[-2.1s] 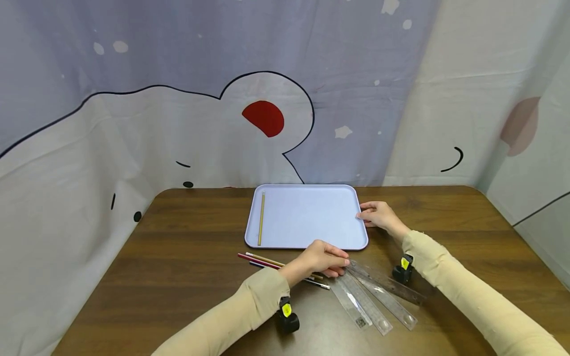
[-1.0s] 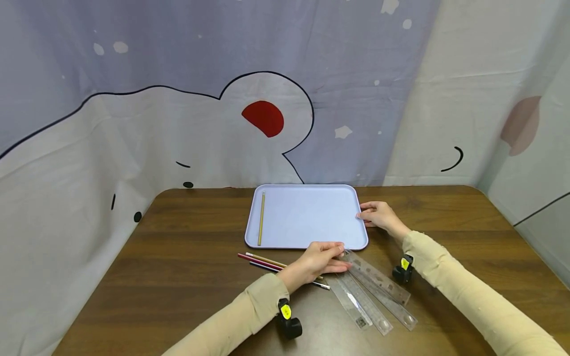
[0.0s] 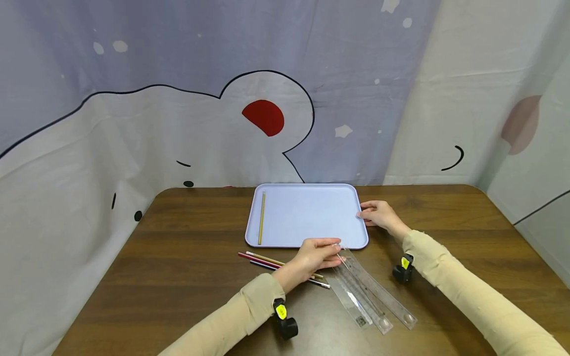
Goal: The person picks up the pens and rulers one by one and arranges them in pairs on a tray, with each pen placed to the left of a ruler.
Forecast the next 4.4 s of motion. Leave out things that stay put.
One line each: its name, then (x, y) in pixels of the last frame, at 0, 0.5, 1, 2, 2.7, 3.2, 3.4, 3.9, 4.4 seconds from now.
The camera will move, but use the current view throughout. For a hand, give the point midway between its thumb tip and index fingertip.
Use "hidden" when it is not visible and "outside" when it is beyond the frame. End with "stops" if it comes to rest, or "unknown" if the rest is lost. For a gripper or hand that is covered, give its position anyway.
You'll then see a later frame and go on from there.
clear patterned ruler: (362, 280) (358, 281) (355, 280) (343, 272) (331, 260) (325, 248) (322, 246) (313, 242) (304, 236)
left hand: (337, 243) (336, 244) (334, 242) (327, 235) (316, 228) (306, 221) (304, 219) (297, 214) (288, 209)

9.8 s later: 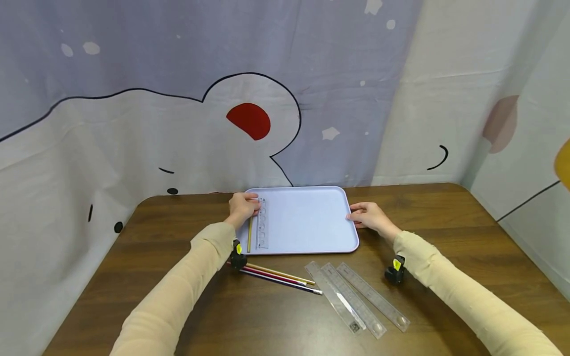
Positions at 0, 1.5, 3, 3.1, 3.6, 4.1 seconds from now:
left hand: (258, 200) (265, 207) (262, 204) (262, 203) (262, 205) (261, 212)

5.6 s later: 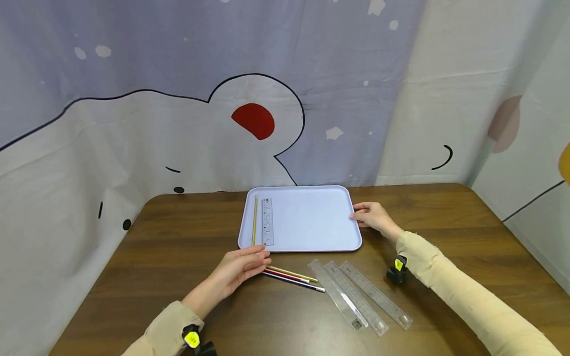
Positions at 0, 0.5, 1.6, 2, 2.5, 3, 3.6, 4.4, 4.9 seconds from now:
left hand: (261, 249) (254, 262) (241, 268) (244, 265) (235, 261) (231, 254) (234, 255) (237, 255) (238, 257)

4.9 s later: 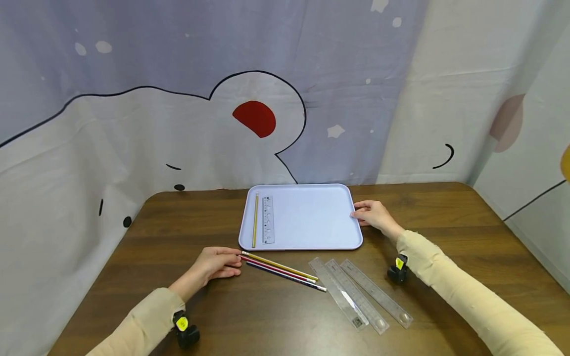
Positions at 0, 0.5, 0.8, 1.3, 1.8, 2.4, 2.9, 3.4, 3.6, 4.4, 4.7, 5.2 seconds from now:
left hand: (239, 255) (239, 256) (239, 255) (239, 249) (239, 244) (246, 245) (244, 241) (250, 242) (254, 242) (254, 237) (259, 238) (264, 240)

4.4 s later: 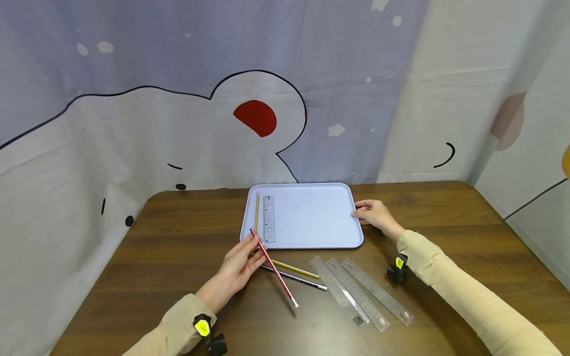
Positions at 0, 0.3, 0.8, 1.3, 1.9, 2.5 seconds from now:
red pencil: (273, 267) (273, 270) (278, 272) (278, 264) (278, 253) (281, 242)
left hand: (255, 236) (260, 237) (265, 238) (266, 229) (268, 222) (271, 213)

